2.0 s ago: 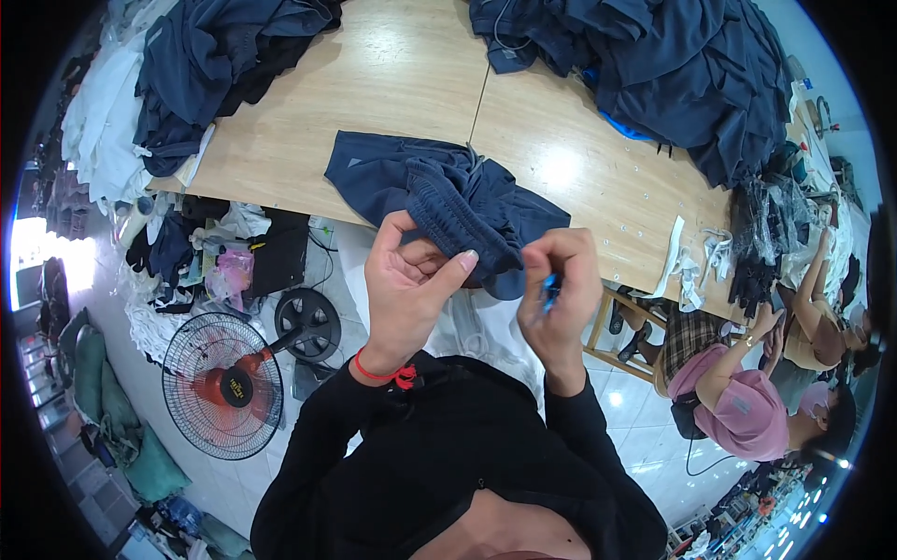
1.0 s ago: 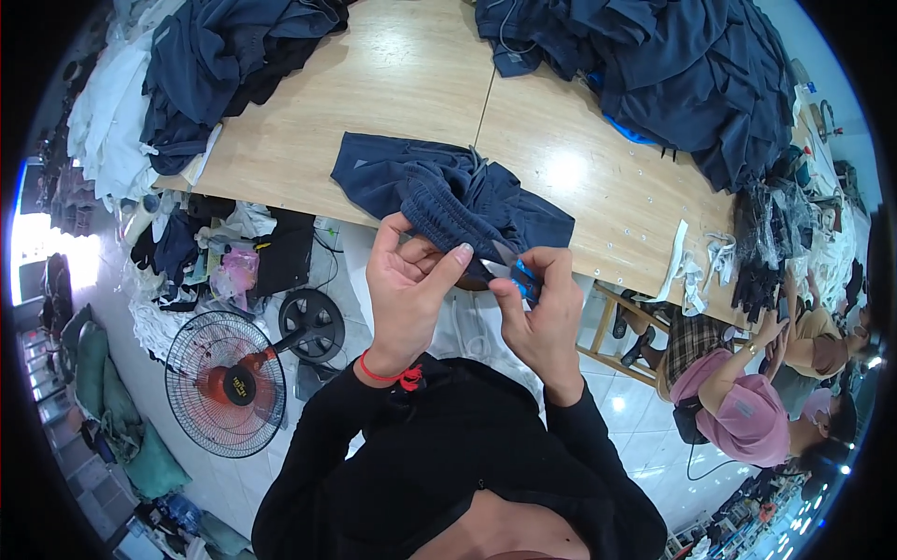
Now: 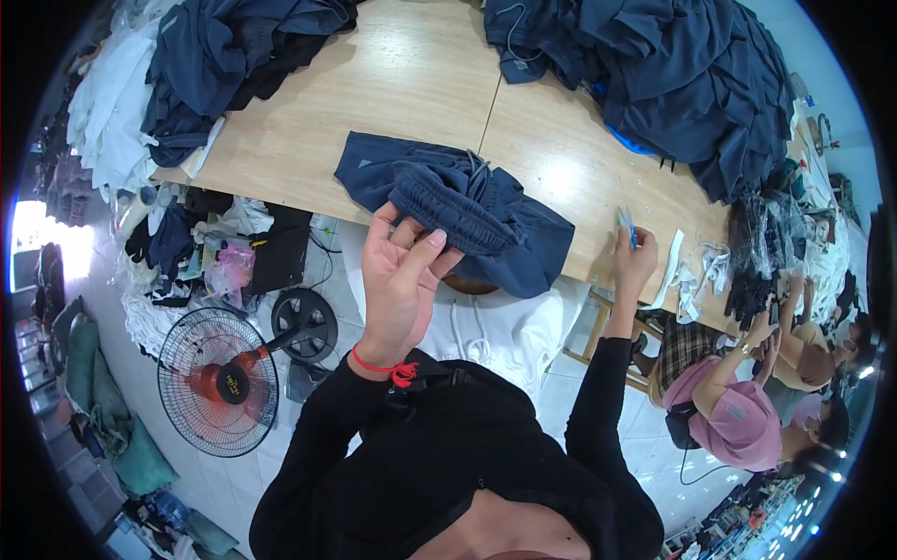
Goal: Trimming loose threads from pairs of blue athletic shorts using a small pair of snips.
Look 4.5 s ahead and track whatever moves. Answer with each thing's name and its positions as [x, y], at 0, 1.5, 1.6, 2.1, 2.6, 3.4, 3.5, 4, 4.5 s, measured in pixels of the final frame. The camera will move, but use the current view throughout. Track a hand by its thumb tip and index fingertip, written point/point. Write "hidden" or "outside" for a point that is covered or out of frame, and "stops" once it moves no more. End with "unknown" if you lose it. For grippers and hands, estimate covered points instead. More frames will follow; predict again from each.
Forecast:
navy blue athletic shorts: [457, 210] [458, 208] [464, 209] [488, 218] [480, 228] [486, 225] [486, 225] [483, 225] [475, 239]
small blue thread snips: [631, 231] [648, 224] stops
left hand: [435, 232]/[416, 192] [409, 232]/[396, 205] [413, 214]/[402, 181] [467, 227]/[468, 209] [462, 267]/[473, 246] [442, 209]/[488, 223] [446, 212]/[488, 221] [460, 263]/[481, 239] [460, 290]/[479, 277]
right hand: [623, 227]/[637, 229] [490, 255]/[495, 233] [499, 256]/[503, 242] [541, 247]/[545, 241] [502, 277]/[515, 265] [494, 300]/[494, 289] [482, 298]/[483, 291] [475, 309]/[472, 298] [513, 243]/[521, 208]

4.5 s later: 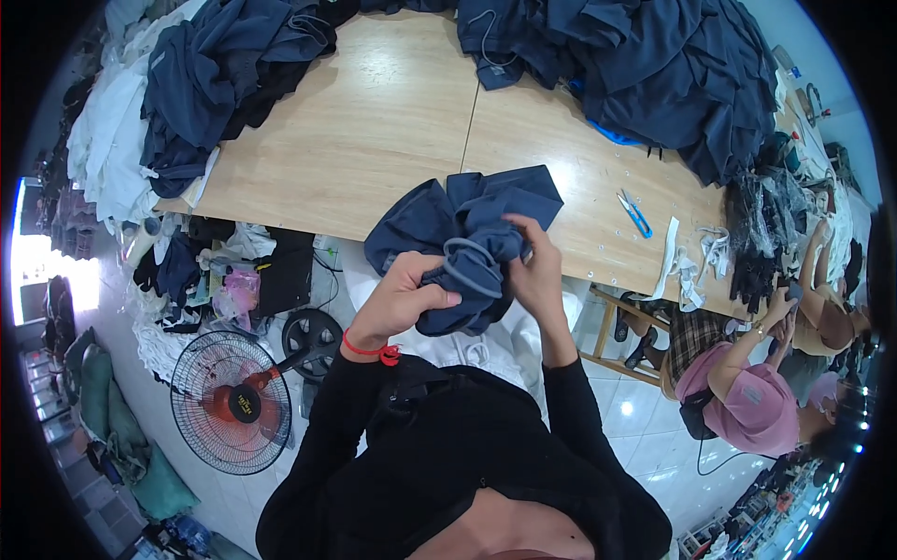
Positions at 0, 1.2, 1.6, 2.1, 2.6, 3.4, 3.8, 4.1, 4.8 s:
navy blue athletic shorts: [465, 245] [508, 227] [499, 234] [504, 257] [489, 249] [513, 247] [511, 250] [517, 240] [524, 250]
left hand: [451, 295]/[470, 281] [501, 243]/[504, 235] [478, 267]/[481, 262] [482, 285]/[493, 275] [475, 244]/[444, 228] [469, 317]/[465, 253] [453, 324]/[450, 246] [435, 258]/[440, 242] [431, 245]/[408, 242]
right hand: [505, 247]/[510, 212] [562, 241]/[583, 222] [528, 248]/[523, 252] [536, 254]/[530, 264] [503, 252]/[489, 239] [564, 246]/[581, 237] [571, 260]/[588, 248] [596, 256]/[622, 291] [619, 272]/[635, 314]

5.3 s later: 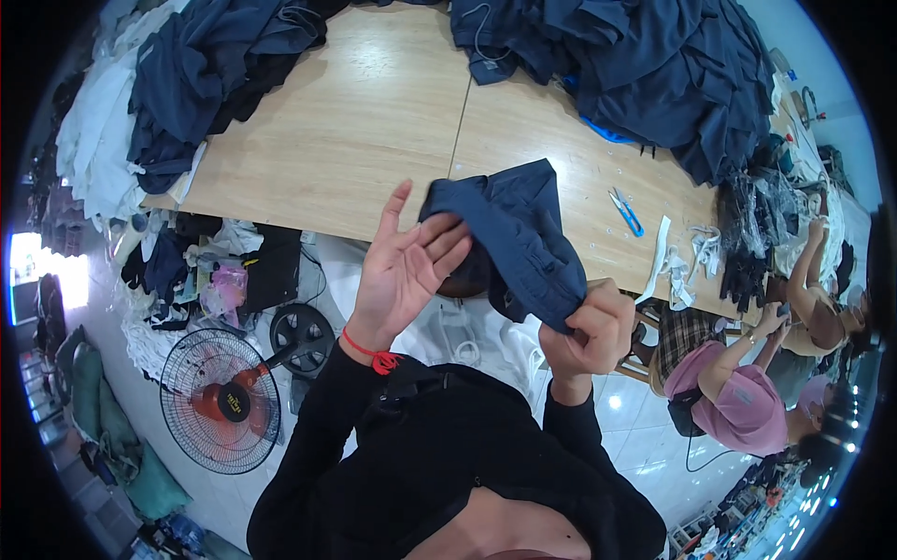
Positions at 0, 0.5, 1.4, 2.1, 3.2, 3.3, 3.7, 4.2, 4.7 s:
navy blue athletic shorts: [519, 241] [482, 235] [495, 242] [482, 256] [451, 244] [451, 244] [450, 245] [459, 259] [480, 266]
small blue thread snips: [626, 213] [626, 213] [626, 213] [617, 220] [500, 274] [500, 274] [523, 266] [585, 232] [547, 304]
left hand: [414, 224]/[411, 181] [441, 250]/[410, 194] [456, 267]/[433, 207] [446, 258]/[435, 250] [461, 273]/[444, 267] [461, 273]/[444, 267] [453, 270]/[437, 265] [465, 278]/[429, 197] [472, 299]/[455, 227]
right hand: [553, 299]/[576, 314] [488, 315]/[492, 306] [580, 250]/[580, 250] [623, 233]/[622, 227] [490, 285]/[517, 277] [491, 285]/[517, 277] [507, 276]/[535, 269] [579, 234]/[585, 230] [498, 284]/[518, 268]

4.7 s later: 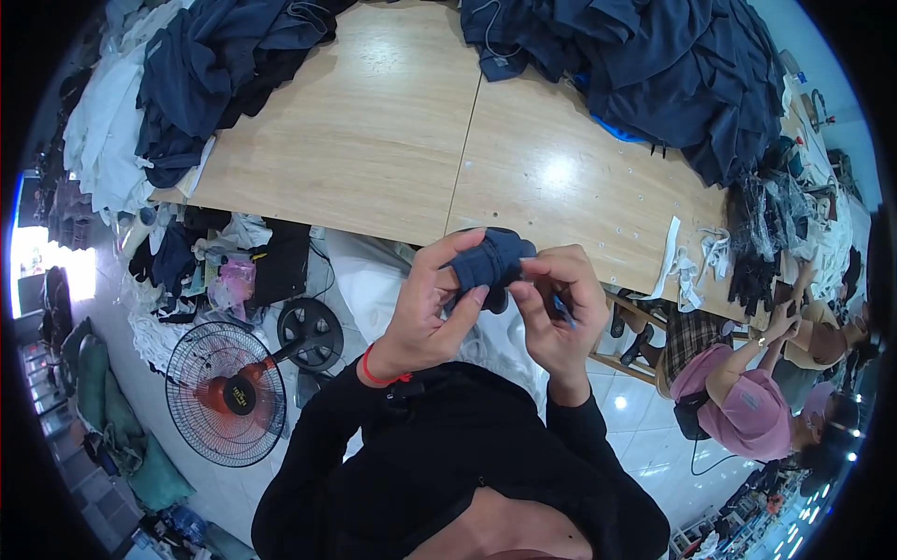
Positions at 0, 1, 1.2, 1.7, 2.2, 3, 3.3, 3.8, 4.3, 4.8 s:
navy blue athletic shorts: [491, 263] [479, 277] [468, 276] [453, 286] [542, 100] [499, 155] [497, 160] [507, 185] [511, 115] [460, 146]
small blue thread snips: [558, 304] [607, 227] [613, 223] [634, 229] stops
left hand: [482, 296]/[466, 223] [471, 297]/[446, 223] [461, 274]/[422, 205] [423, 286]/[418, 225] [472, 194]/[506, 183] [443, 228]/[439, 216] [396, 229]/[396, 204] [252, 126]/[216, 87] [300, 141]/[305, 92] [369, 221]/[348, 198]
right hand: [508, 282]/[529, 266] [595, 204]/[597, 208] [609, 228]/[622, 216] [505, 297]/[474, 262] [592, 165]/[641, 130] [521, 208]/[543, 188] [579, 250]/[584, 229] [730, 260]/[757, 194] [654, 233]/[664, 209] [548, 248]/[554, 241]

